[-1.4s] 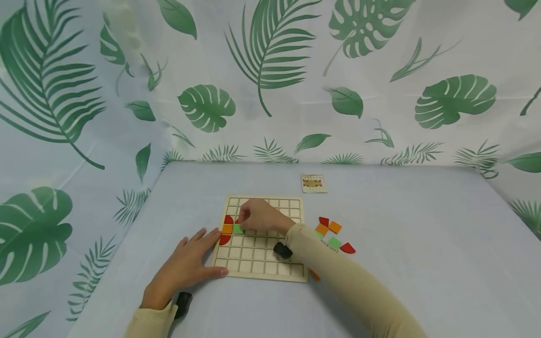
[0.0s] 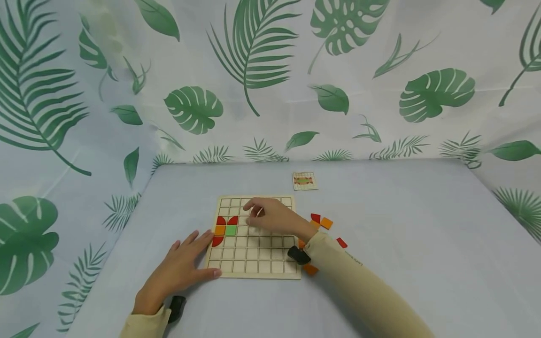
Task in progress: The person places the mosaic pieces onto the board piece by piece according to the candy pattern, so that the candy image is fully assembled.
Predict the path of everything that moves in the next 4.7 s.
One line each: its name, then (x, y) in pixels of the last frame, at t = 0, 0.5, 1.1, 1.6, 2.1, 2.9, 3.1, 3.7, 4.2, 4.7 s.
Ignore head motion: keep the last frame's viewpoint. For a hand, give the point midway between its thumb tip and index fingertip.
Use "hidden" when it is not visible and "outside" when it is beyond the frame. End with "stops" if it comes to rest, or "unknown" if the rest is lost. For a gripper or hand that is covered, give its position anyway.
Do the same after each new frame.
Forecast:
red quarter-circle tile: (308, 250) (308, 250) (308, 250) (308, 250) (309, 247) (280, 237) (266, 236) (238, 235) (231, 238) (230, 240)
right hand: (255, 216) (285, 214) (318, 231) (316, 249) (319, 248) (290, 236) (278, 236) (250, 234) (243, 235) (243, 237)

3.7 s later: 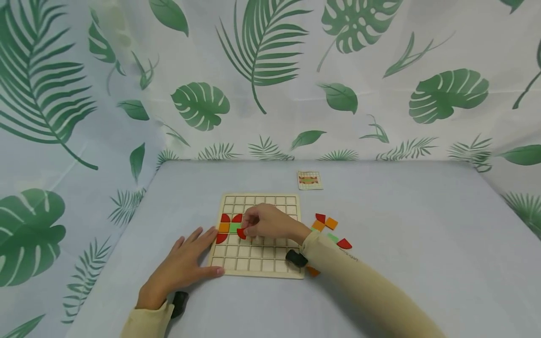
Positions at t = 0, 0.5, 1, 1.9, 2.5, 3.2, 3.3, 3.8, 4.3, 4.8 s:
right hand: (254, 232) (247, 233) (247, 235) (249, 234) (270, 218) (310, 202) (315, 200) (326, 203) (331, 213) (341, 223)

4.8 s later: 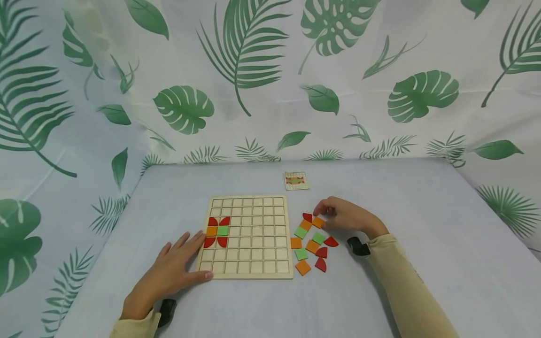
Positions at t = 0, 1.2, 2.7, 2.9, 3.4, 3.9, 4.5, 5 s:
orange square tile: (318, 223) (317, 213) (248, 203) (241, 207) (235, 217) stops
right hand: (327, 221) (325, 213) (259, 203) (252, 206) (246, 216) (248, 218) (248, 218) (247, 213)

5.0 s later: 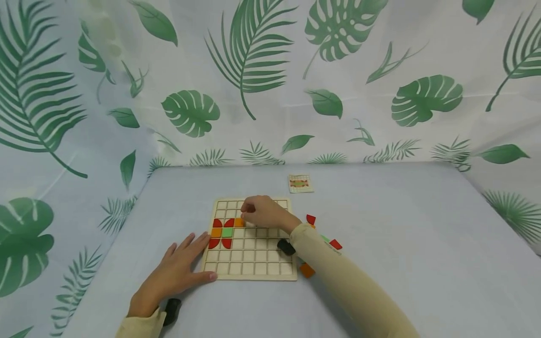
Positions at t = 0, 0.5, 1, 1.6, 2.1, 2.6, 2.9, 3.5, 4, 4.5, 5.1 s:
green square tile: (325, 239) (325, 239) (325, 239) (325, 239) (325, 239) (320, 238) (322, 237) (323, 232) (319, 225) (309, 222) (287, 216)
right hand: (251, 215) (264, 207) (287, 207) (313, 222) (329, 233) (329, 237) (331, 237) (329, 230) (328, 222) (320, 220) (298, 214)

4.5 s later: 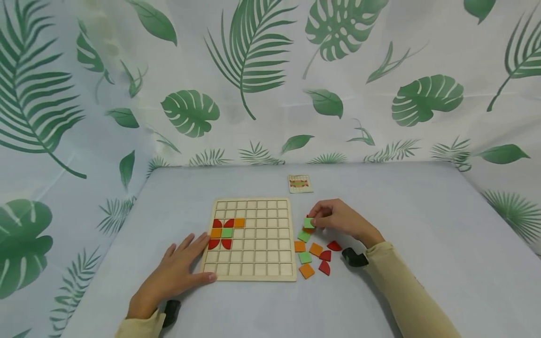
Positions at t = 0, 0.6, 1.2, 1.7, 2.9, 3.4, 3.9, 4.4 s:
green square tile: (309, 223) (287, 216) (256, 221) (238, 227) (237, 233) stops
right hand: (320, 221) (298, 214) (268, 219) (251, 223) (250, 229) (251, 226) (263, 223) (296, 216)

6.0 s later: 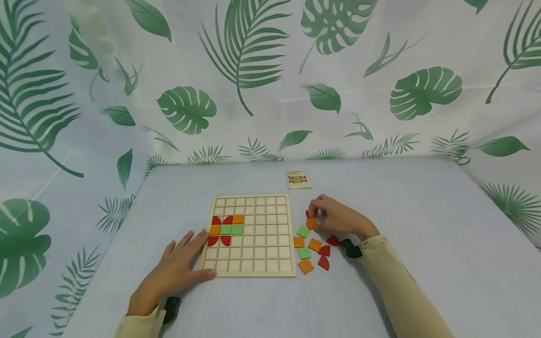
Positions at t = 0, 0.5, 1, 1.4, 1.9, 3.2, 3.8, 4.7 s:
orange square tile: (312, 223) (313, 222) (298, 221) (285, 222) (261, 227) (235, 240) stops
right hand: (321, 224) (322, 219) (308, 220) (296, 220) (272, 224) (248, 238) (248, 237) (256, 224)

